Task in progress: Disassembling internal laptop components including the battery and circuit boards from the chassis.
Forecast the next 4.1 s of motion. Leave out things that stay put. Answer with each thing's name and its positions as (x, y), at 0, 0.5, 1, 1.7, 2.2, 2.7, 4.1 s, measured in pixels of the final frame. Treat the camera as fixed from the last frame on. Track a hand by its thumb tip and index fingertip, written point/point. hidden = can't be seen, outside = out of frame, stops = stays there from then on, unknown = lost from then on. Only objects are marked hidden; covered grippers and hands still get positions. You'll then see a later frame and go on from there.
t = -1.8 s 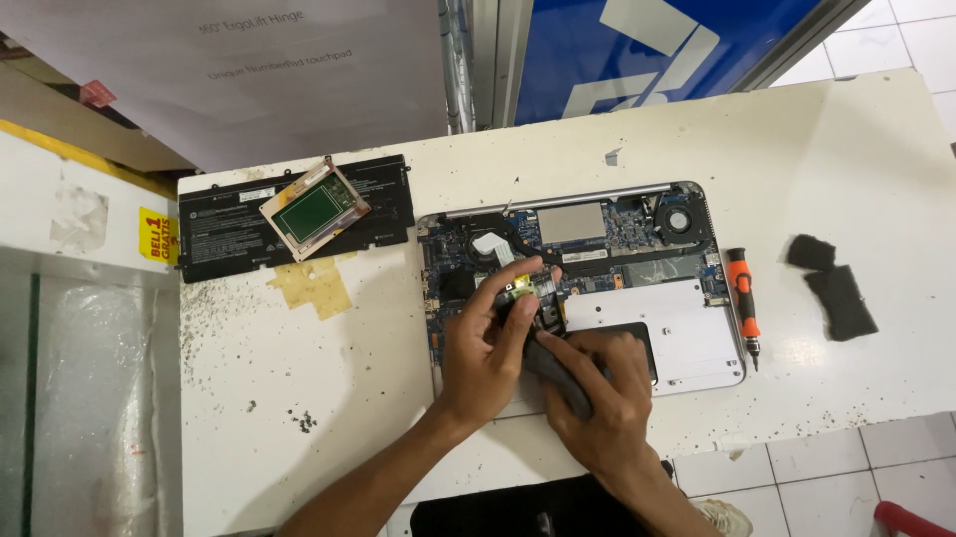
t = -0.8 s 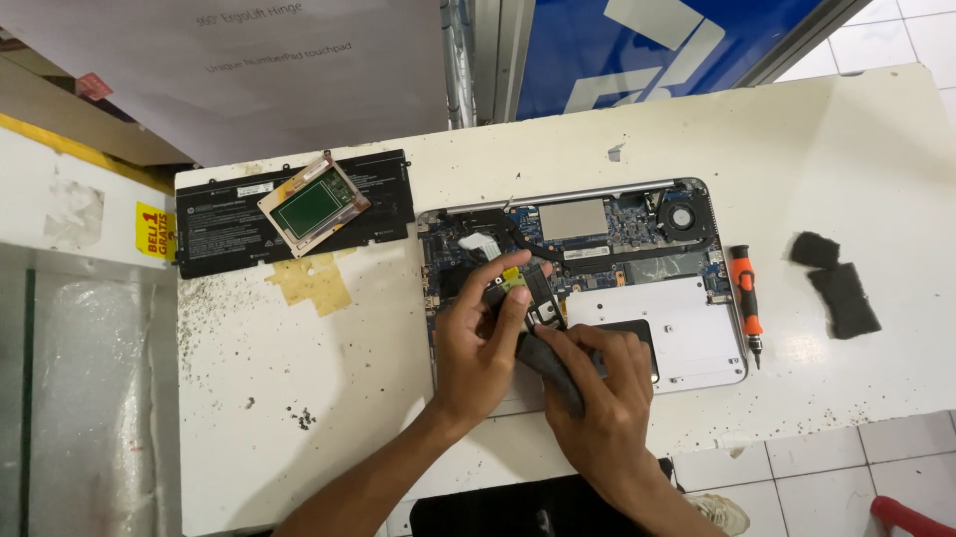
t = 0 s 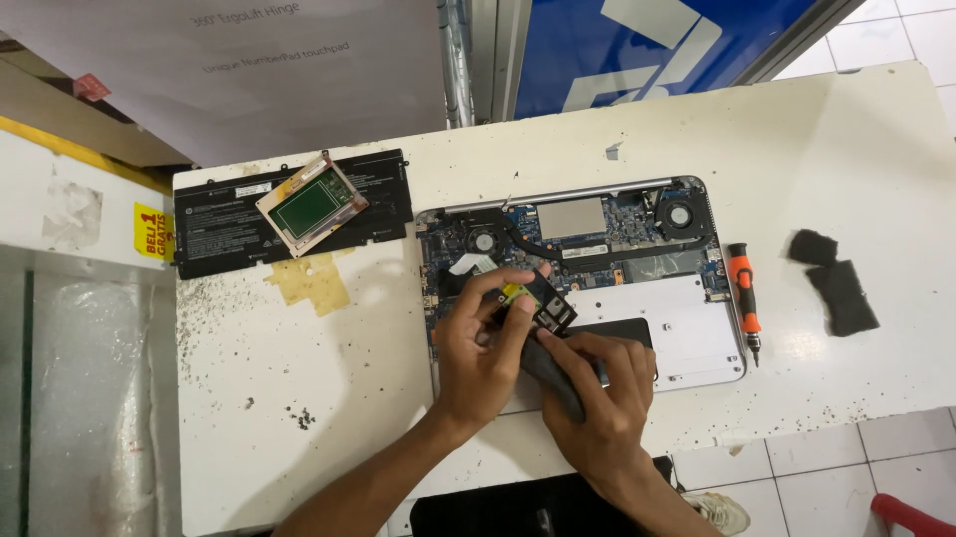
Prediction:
right hand: (554, 352)/(545, 334) (555, 349)/(543, 324) (558, 356)/(547, 330) (562, 354)/(544, 323) (574, 362)/(562, 338) (587, 367)/(560, 333) (588, 370)/(557, 331)

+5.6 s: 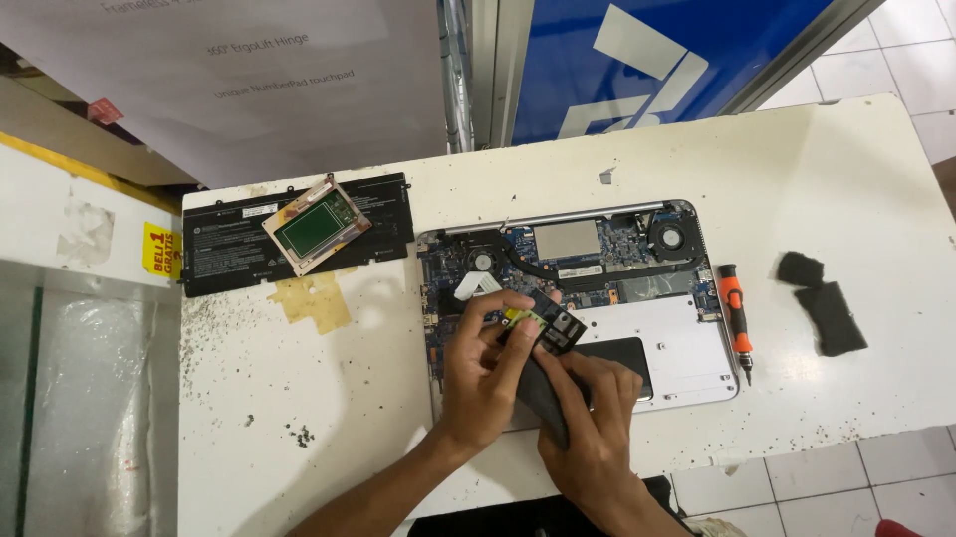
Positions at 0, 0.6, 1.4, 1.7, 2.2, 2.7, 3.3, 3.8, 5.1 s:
dark grey foam cleaning pad: (542, 397) (541, 441) (535, 397) (539, 400) (539, 398) (540, 399) (561, 401) (552, 404) (562, 388)
right hand: (567, 391)/(542, 354) (536, 434)/(514, 400) (564, 407)/(533, 351) (557, 394)/(539, 356) (566, 403)/(539, 352) (569, 409)/(539, 355) (591, 411)/(562, 363) (570, 391)/(547, 361) (591, 411)/(540, 362)

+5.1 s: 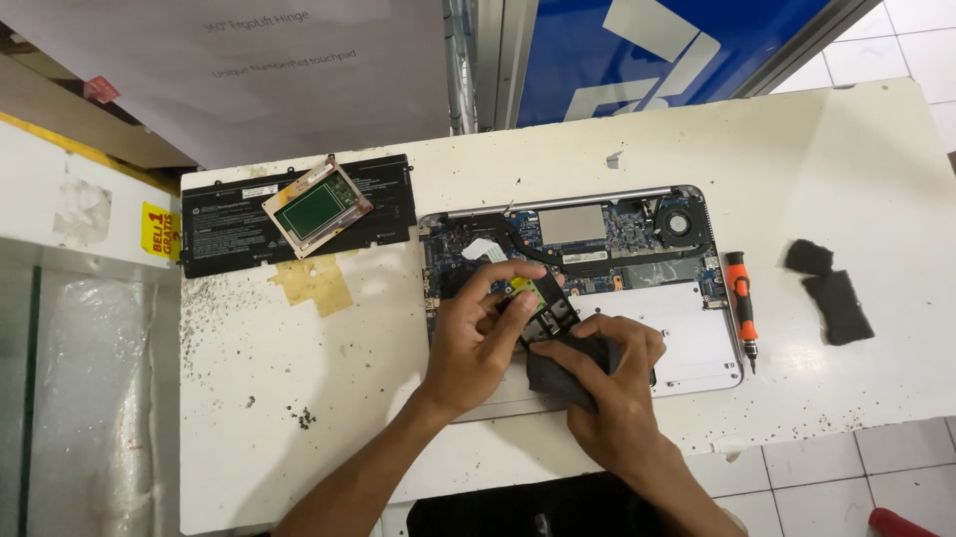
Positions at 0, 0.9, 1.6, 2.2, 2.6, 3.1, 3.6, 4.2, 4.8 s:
small black circuit module with yellow-green label and ribbon cable: (541, 304) (554, 325) (542, 310) (546, 313) stops
dark grey foam cleaning pad: (563, 373) (600, 359) (588, 375) (596, 381) (607, 364) (639, 349) (570, 396) (549, 425) (583, 397)
left hand: (530, 299)/(544, 279) (547, 326)/(560, 307) (529, 303)/(538, 281) (533, 306)/(543, 287) (543, 315)/(551, 292) stops
right hand: (593, 395)/(542, 346) (588, 352)/(576, 322) (597, 364)/(576, 332) (602, 373)/(582, 345) (608, 347)/(596, 320) (640, 332)/(625, 309) (556, 390)/(550, 361) (532, 415)/(527, 392) (594, 393)/(574, 359)

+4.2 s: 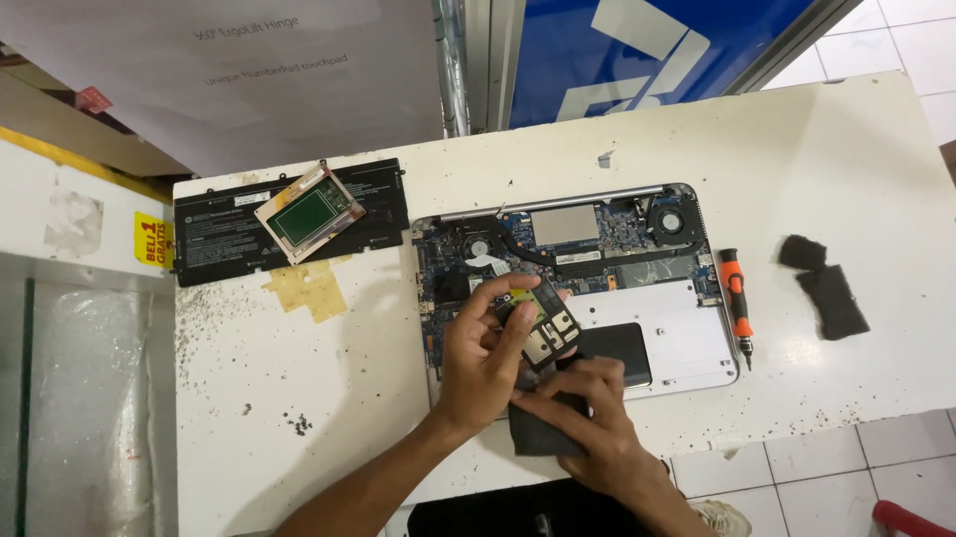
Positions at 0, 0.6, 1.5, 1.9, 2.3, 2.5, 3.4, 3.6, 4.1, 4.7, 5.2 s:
small black circuit module with yellow-green label and ribbon cable: (542, 319) (543, 320) (555, 337) (555, 337) (534, 318) (557, 336) (580, 382) (581, 384) (584, 395) (588, 394) (571, 335)
dark grey foam cleaning pad: (544, 427) (577, 398) (606, 375) (603, 370) (606, 379) (616, 368) (639, 385) (660, 366) (656, 370) (667, 369) (708, 343)
left hand: (532, 309)/(540, 287) (533, 312)/(541, 289) (553, 331)/(566, 308) (556, 332)/(568, 310) (528, 310)/(537, 284) (558, 331)/(570, 302) (580, 357)/(596, 337) (577, 359)/(595, 342) (583, 374)/(595, 358) (585, 376)/(599, 364) (568, 338)/(558, 288)
right hand: (527, 417)/(521, 394) (588, 394)/(567, 360) (598, 350)/(594, 335) (613, 352)/(592, 331) (623, 369)/(597, 346) (637, 362)/(608, 331) (633, 377)/(599, 376) (645, 351)/(623, 355) (626, 372)/(620, 363) (650, 356)/(627, 357) (673, 322)/(688, 315)

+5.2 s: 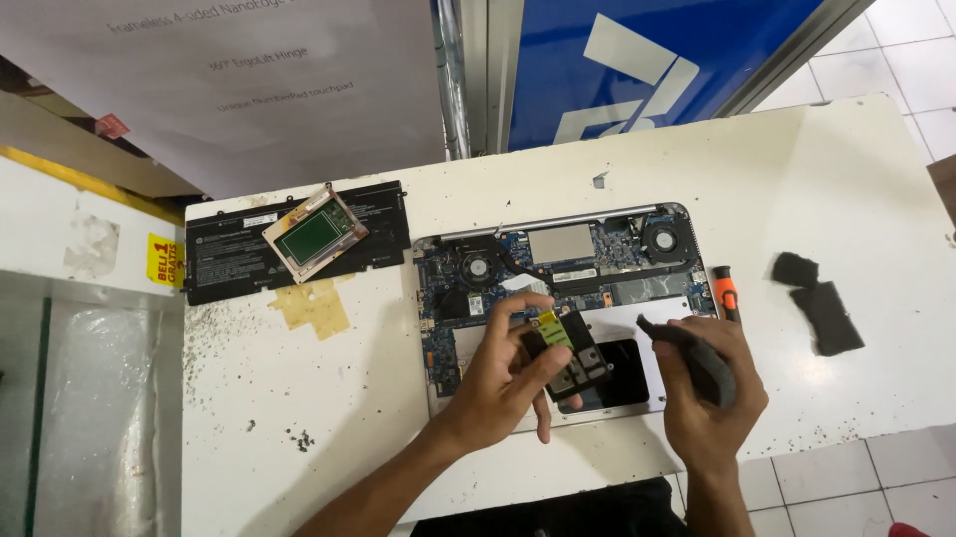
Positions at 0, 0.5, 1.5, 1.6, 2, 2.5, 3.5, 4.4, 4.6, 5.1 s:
dark grey foam cleaning pad: (698, 359) (644, 365) (601, 368) (576, 381) (696, 337) (645, 352) (616, 355) (627, 333) (621, 333) (606, 318)
left hand: (561, 355)/(552, 306) (561, 357)/(544, 304) (568, 371)/(570, 330) (566, 387)/(570, 338) (561, 366)/(565, 323) (570, 367)/(567, 326) (566, 362)/(574, 306) (566, 370)/(574, 310) (567, 372)/(579, 312) (564, 372)/(567, 310)
right hand: (663, 340)/(678, 333) (636, 344)/(629, 339) (587, 354)/(583, 345) (567, 363)/(547, 362) (672, 332)/(688, 315) (646, 344)/(640, 339) (624, 345)/(605, 331) (590, 337)/(594, 328) (611, 315)/(602, 313) (620, 313)/(589, 301)

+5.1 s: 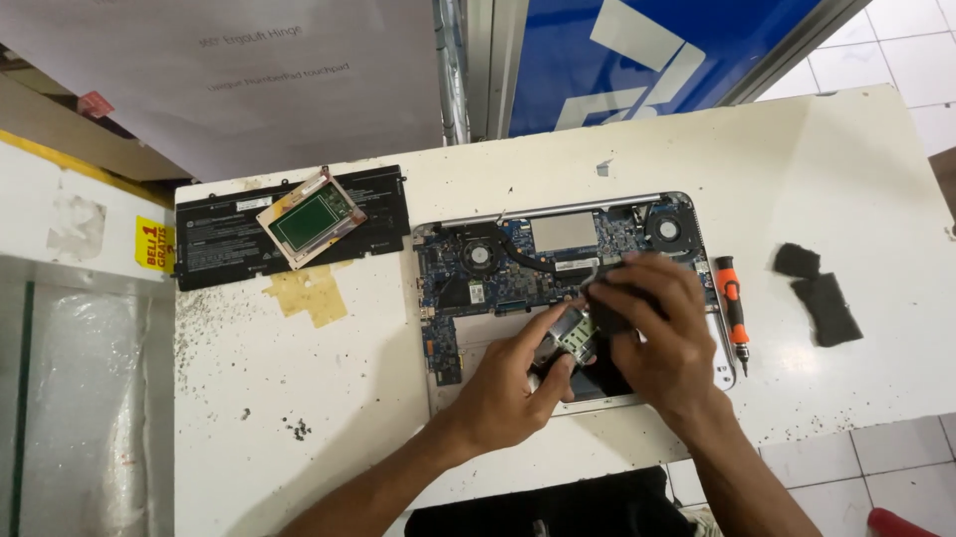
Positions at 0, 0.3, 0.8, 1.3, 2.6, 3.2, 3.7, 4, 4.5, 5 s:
small black circuit module with yellow-green label and ribbon cable: (566, 337) (561, 334) (553, 333) (546, 334) (561, 331) (560, 338) (559, 335) (558, 337) stops
dark grey foam cleaning pad: (615, 306) (618, 310) (597, 312) (590, 360) (639, 324) (657, 325) (650, 333) (625, 360) (639, 350) (647, 343)
right hand: (629, 301)/(598, 288) (635, 303)/(600, 294) (619, 311)/(581, 289) (602, 341)/(560, 338) (618, 330)/(614, 310) (613, 339)/(620, 327) (616, 341)/(616, 335) (605, 379)/(600, 360) (613, 365)/(608, 353) (633, 339)/(614, 342)

